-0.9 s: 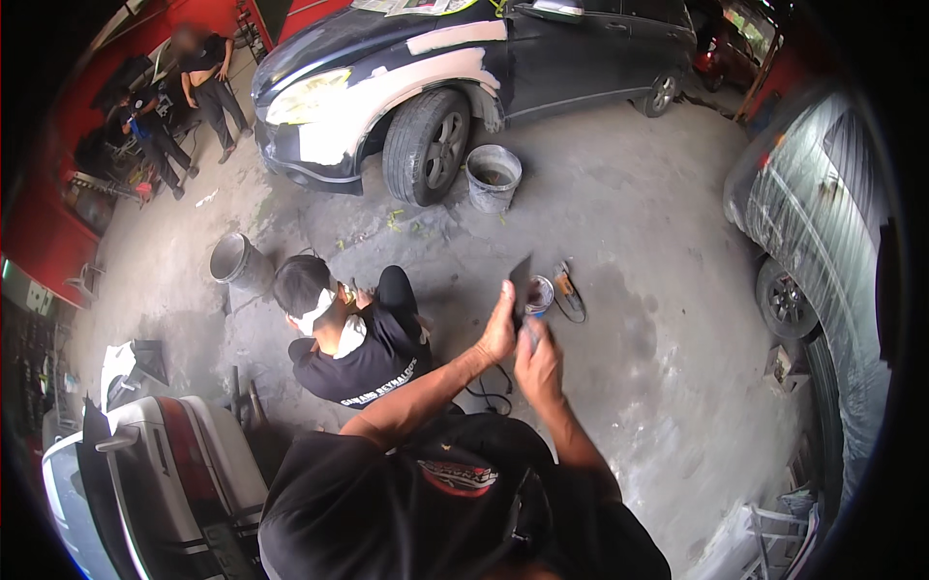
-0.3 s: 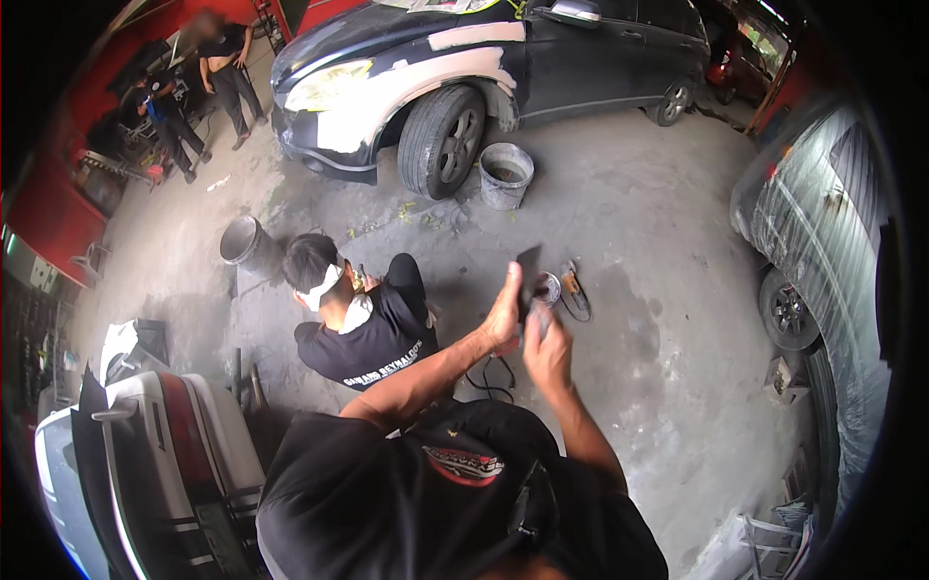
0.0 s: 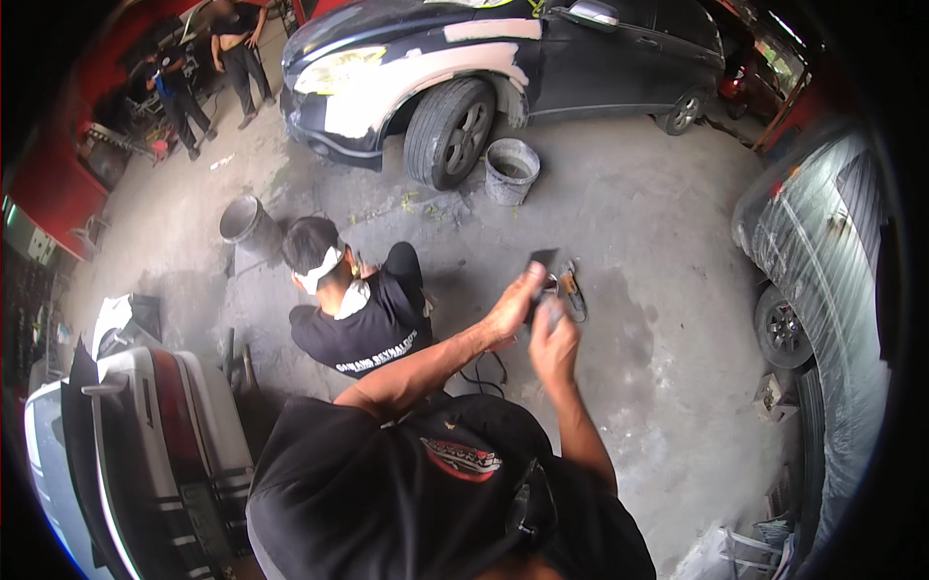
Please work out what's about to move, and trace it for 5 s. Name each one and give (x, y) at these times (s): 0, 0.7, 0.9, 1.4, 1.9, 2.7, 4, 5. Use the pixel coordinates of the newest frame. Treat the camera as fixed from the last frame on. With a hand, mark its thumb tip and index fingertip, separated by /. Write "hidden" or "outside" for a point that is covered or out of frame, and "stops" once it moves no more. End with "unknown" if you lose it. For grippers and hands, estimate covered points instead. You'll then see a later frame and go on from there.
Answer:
large metal putty spreader plate: (539, 275) (553, 326) (541, 272) (546, 297) (543, 255) (553, 272) (508, 316) (552, 324)
metal putty scraper with dark grip: (552, 312) (590, 318) (561, 311) (600, 304) (544, 328) (567, 337) (570, 338) (615, 320)
left hand: (538, 272)/(547, 277) (559, 333)/(553, 327) (539, 280)/(529, 281) (539, 313)/(545, 302) (543, 260)/(541, 265) (546, 275)/(532, 276) (506, 303)/(514, 302) (556, 327)/(562, 318)
right hand: (546, 307)/(547, 299) (610, 306)/(592, 319) (560, 334)/(561, 325) (609, 283)/(586, 283) (540, 305)/(520, 307) (574, 317)/(556, 318) (569, 344)/(570, 345) (626, 319)/(614, 321)

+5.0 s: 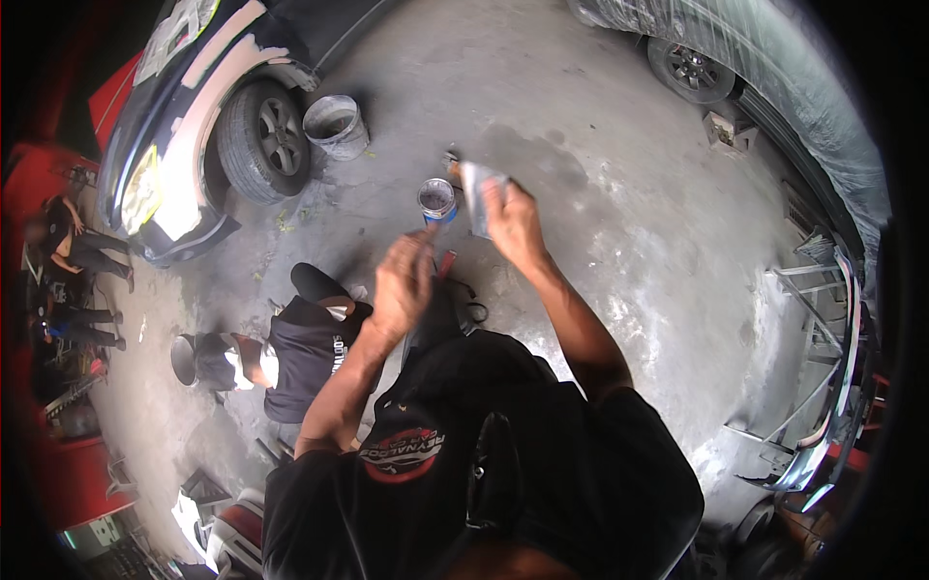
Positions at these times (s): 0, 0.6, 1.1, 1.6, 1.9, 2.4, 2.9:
large metal putty spreader plate: (425, 254) (491, 202) (442, 125) (505, 134) (485, 169) (521, 307) (533, 311)
metal putty scraper with dark grip: (483, 199) (515, 179) (500, 123) (558, 123) (512, 154) (516, 291) (527, 302)
left hand: (431, 254)/(431, 241) (484, 202)/(477, 205) (430, 117)/(436, 133) (494, 121)/(511, 129) (473, 161)/(483, 173) (514, 303)/(525, 317) (527, 317)/(531, 321)
right hand: (490, 191)/(487, 199) (533, 166)/(526, 177) (496, 130)/(496, 128) (567, 116)/(564, 125) (511, 133)/(506, 154) (489, 240)/(493, 240) (463, 289)/(458, 289)

